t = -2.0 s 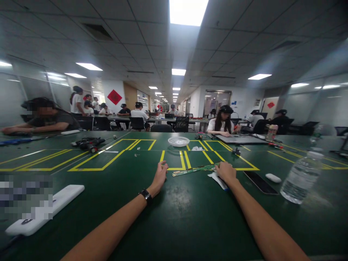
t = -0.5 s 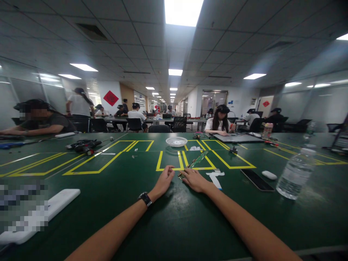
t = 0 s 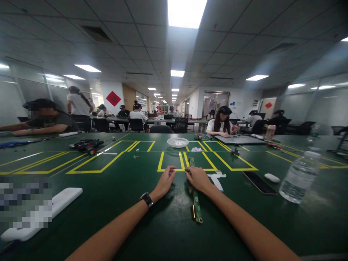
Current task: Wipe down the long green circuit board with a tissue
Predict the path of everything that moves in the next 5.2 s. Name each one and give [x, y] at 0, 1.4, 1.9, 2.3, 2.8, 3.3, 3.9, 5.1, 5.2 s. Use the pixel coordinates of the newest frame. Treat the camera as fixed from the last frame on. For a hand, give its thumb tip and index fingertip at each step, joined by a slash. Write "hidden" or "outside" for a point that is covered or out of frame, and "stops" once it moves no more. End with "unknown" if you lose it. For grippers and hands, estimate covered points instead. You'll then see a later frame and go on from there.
long green circuit board: [194, 187] [179, 189] [172, 193] [173, 194] [175, 195] stops
white ribbon cable with blue tip: [216, 181] [216, 182] [214, 183] [211, 183] [194, 188] [194, 190] [194, 191] [197, 194] [196, 195]
left hand: [175, 171]/[177, 169] [171, 167]/[171, 170] [173, 167]/[174, 168] [175, 169]/[176, 170] [179, 172]/[181, 173] [178, 172]/[180, 173] [178, 172]/[180, 173] [182, 177]/[184, 175] [182, 177]/[184, 175]
right hand: [186, 173]/[186, 171] [209, 168]/[211, 167] [207, 170]/[211, 168] [203, 174]/[203, 170] [183, 178]/[184, 180] [181, 178]/[182, 180] [181, 178]/[181, 180] [181, 182]/[185, 184] [181, 182]/[185, 184]

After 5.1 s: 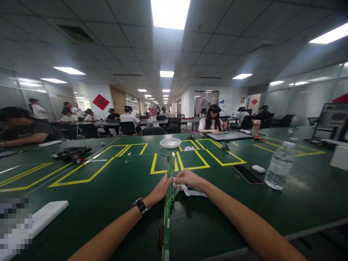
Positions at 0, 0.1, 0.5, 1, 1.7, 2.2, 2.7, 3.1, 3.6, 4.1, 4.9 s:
long green circuit board: [169, 197] [169, 196] [172, 191] [186, 177] [189, 171] [194, 169] [195, 152] [195, 152] [195, 152] [194, 152] [183, 176]
white ribbon cable with blue tip: [189, 191] [188, 193] [188, 186] [206, 178] [207, 175] [209, 174] stops
left hand: [174, 177]/[176, 175] [174, 177]/[176, 175] [167, 170]/[168, 168] [164, 171]/[166, 169] [166, 172]/[167, 171] [167, 174]/[168, 172] [168, 175]/[169, 172] [169, 176]/[170, 174] [170, 179]/[172, 178] [170, 179]/[173, 179] [167, 174]/[169, 175]
right hand: [174, 182]/[178, 183] [173, 182]/[178, 183] [179, 172]/[182, 176] [204, 168]/[202, 166] [209, 166]/[207, 166] [213, 164]/[210, 166] [213, 164]/[209, 161] [213, 165]/[208, 165] [214, 165]/[210, 165] [186, 156]/[188, 152] [180, 172]/[180, 169]

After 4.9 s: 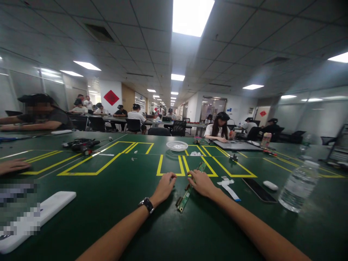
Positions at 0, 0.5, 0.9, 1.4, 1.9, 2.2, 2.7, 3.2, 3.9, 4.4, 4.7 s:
long green circuit board: [192, 183] [190, 197] [197, 195] [174, 197] [174, 201] [171, 199] [174, 200] [176, 203] stops
white ribbon cable with blue tip: [227, 188] [227, 188] [227, 188] [227, 188] [225, 187] [221, 190] [217, 196] [204, 209] stops
left hand: [175, 178]/[177, 179] [179, 185]/[181, 184] [179, 185]/[180, 182] [178, 174]/[178, 176] [177, 176]/[177, 175] [178, 174]/[175, 178] [181, 177]/[179, 181] [184, 181]/[184, 180] stops
right hand: [189, 178]/[188, 175] [187, 189]/[188, 180] [194, 190]/[186, 179] [181, 189]/[176, 177] [217, 180]/[220, 178] [217, 176]/[221, 176] [204, 182]/[203, 177] [186, 189]/[187, 193] [186, 187]/[187, 192] stops

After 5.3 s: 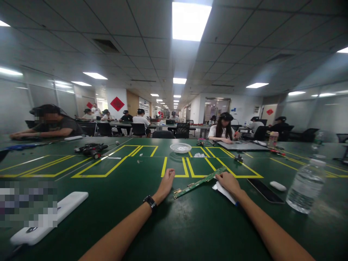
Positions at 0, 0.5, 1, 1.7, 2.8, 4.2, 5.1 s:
long green circuit board: [201, 182] [199, 183] [202, 174] [210, 167] [209, 168] [203, 178] [203, 188]
white ribbon cable with blue tip: [223, 191] [227, 195] [229, 190] [233, 184] stops
left hand: [174, 172]/[175, 171] [182, 177]/[184, 178] [184, 180]/[186, 180] [186, 184]/[188, 183] [187, 186]/[189, 187] [184, 184]/[188, 183] [185, 186]/[189, 187]
right hand: [216, 174]/[218, 180] [216, 179]/[215, 178] [220, 175]/[220, 173] [223, 174]/[223, 172] [203, 179]/[204, 171] [202, 176]/[201, 177] [199, 179]/[201, 177]

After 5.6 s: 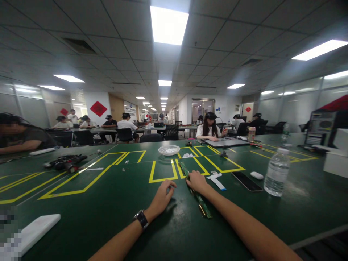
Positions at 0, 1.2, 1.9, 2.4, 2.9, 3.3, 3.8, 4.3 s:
long green circuit board: [192, 187] [167, 197] [169, 201] [170, 200] [172, 203] stops
white ribbon cable with blue tip: [216, 181] [216, 181] [205, 188] [207, 191] [192, 200] stops
left hand: [173, 188]/[177, 188] [163, 177]/[166, 180] [169, 180]/[171, 184] [171, 181]/[173, 186] [177, 184]/[180, 186] [178, 186]/[181, 186] [179, 188]/[183, 189] [177, 187]/[182, 191]
right hand: [187, 180]/[190, 179] [211, 169]/[215, 168] [198, 178]/[199, 178] [200, 180]/[201, 178] [180, 189]/[179, 189] [180, 186]/[181, 189] [181, 188]/[181, 191] [180, 188]/[183, 191]

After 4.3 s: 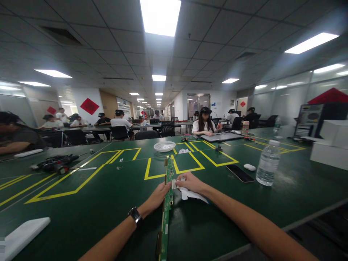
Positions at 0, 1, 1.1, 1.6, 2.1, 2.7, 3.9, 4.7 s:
long green circuit board: [167, 199] [167, 200] [166, 200] [176, 190] [181, 177] [182, 176] [182, 180] [185, 180]
white ribbon cable with blue tip: [189, 194] [188, 194] [188, 195] [198, 183] [208, 183] [207, 184] [214, 178] [214, 178]
left hand: [172, 183]/[177, 185] [172, 182]/[177, 185] [172, 183]/[177, 185] [167, 178]/[170, 177] [160, 176]/[161, 174] [163, 178]/[164, 176] [165, 180]/[167, 178] [168, 181]/[169, 179]
right hand: [176, 183]/[178, 186] [175, 183]/[177, 186] [176, 184]/[177, 186] [188, 172]/[190, 176] [198, 170]/[199, 169] [199, 171]/[195, 167] [183, 180]/[182, 178] [186, 178]/[185, 179]

